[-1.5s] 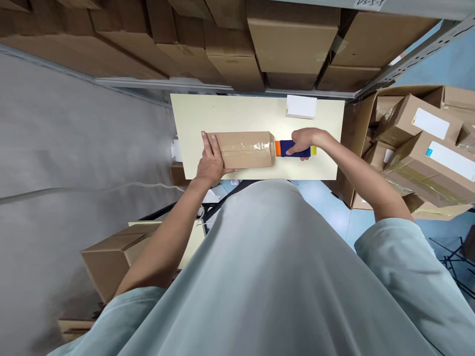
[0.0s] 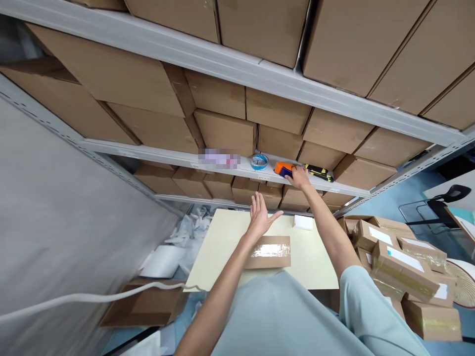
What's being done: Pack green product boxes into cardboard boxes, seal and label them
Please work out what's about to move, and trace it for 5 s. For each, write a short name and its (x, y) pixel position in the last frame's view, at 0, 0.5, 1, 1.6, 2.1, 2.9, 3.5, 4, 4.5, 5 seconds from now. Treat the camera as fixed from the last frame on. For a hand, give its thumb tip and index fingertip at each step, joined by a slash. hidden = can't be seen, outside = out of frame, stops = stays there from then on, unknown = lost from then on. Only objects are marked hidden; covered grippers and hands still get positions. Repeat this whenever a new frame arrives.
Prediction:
small taped cardboard box: (268, 251) (268, 251) (268, 251) (271, 249) (270, 251) (270, 252) (278, 241) stops
left hand: (281, 210)/(261, 193) (280, 235)/(263, 219) (277, 240)/(260, 227) (264, 250)/(250, 246) (256, 246)/(253, 246) (263, 246)/(248, 239) (260, 253)/(252, 243) (280, 235)/(275, 224) stops
right hand: (287, 175)/(292, 171) (291, 176)/(295, 168) (295, 175)/(296, 164) (278, 245)/(293, 236) (288, 241)/(290, 236) (283, 240)/(290, 237) (292, 256)/(292, 250) (285, 234)/(288, 226) (284, 234)/(287, 227) (299, 225)/(295, 223)

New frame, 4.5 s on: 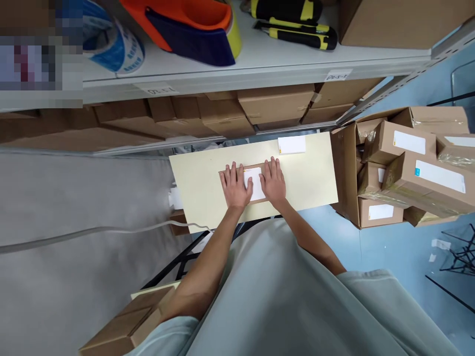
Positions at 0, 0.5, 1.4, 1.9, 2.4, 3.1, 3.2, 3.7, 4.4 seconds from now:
white shipping label: (292, 144) (292, 144) (290, 146) (313, 143) (314, 150) (318, 169) (298, 175) (234, 198) (204, 207)
left hand: (253, 178)/(243, 164) (254, 179)/(243, 164) (287, 160)/(285, 146) (300, 162)/(303, 143) (298, 165)/(299, 145) (304, 184)/(303, 179) (287, 200)/(288, 193) (229, 219)/(233, 211) (192, 235)/(203, 220)
right hand: (260, 174)/(265, 161) (283, 153)/(279, 150) (288, 147)/(287, 149) (321, 145)/(318, 153) (323, 156)/(320, 162) (322, 185)/(316, 181) (305, 194)/(300, 190) (254, 219)/(260, 204) (210, 235)/(226, 222)

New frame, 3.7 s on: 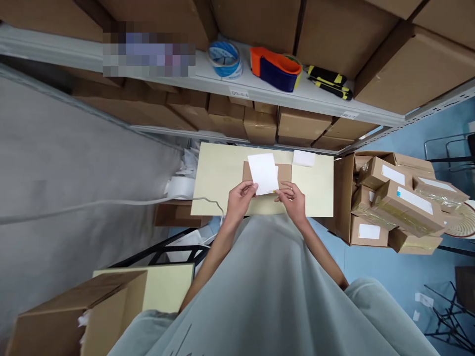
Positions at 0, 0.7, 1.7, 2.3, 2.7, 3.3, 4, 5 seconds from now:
white shipping label: (263, 173) (247, 171) (248, 178) (248, 184) (244, 190) (254, 192) (247, 194) (224, 194)
left hand: (258, 185)/(256, 186) (234, 184)/(236, 182) (221, 196)/(221, 198) (232, 196)/(231, 199) (244, 198)/(243, 202) (249, 201)/(247, 203) (231, 195)/(231, 196) (204, 193)/(220, 194)
right hand: (274, 191)/(278, 186) (243, 190)/(250, 191) (258, 179)/(264, 186) (259, 184)/(268, 181) (241, 197)/(243, 199) (254, 198)/(256, 202) (253, 196)/(256, 201) (214, 195)/(220, 202)

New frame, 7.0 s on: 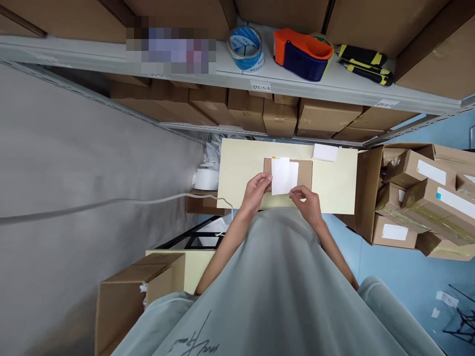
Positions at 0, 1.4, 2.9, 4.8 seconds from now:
left hand: (272, 176)/(270, 179) (276, 176)/(273, 179) (281, 171)/(281, 173) unknown
right hand: (290, 193)/(290, 193) (293, 188)/(294, 192) (296, 184)/(296, 188) (296, 168)/(299, 178)

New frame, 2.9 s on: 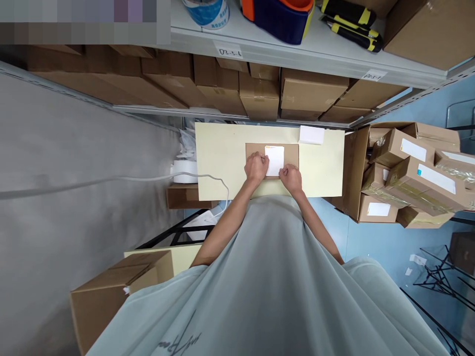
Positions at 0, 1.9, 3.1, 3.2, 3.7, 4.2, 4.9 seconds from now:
small taped cardboard box: (272, 160) (272, 160) (272, 160) (272, 160) (272, 160) (271, 162) (268, 181)
white shipping label: (274, 161) (275, 161) (275, 161) (275, 161) (275, 161) (274, 161) (308, 169)
right hand: (283, 170)/(282, 175) (281, 153)/(285, 164) (274, 168)/(285, 165) (275, 161)/(286, 163) (278, 161)/(287, 163) (292, 174)/(301, 168) (297, 185)/(304, 174)

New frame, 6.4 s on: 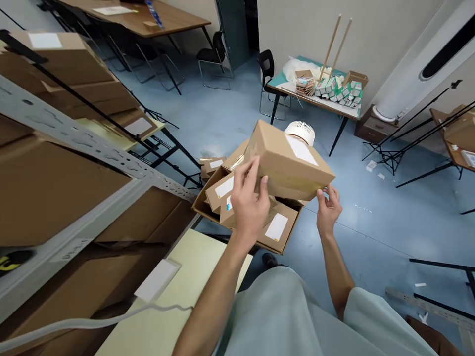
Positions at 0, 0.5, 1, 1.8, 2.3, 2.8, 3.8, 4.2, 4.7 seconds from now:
small taped cardboard box: (288, 163) (284, 176) (277, 183) hidden hidden hidden hidden hidden hidden
white shipping label: (301, 149) (284, 175) (282, 185) hidden hidden hidden hidden hidden hidden
left hand: (263, 177)/(258, 155) (263, 178)/(258, 166) (242, 222)/(238, 211) unknown
right hand: (318, 189)/(324, 178) (288, 198)/(287, 201) unknown

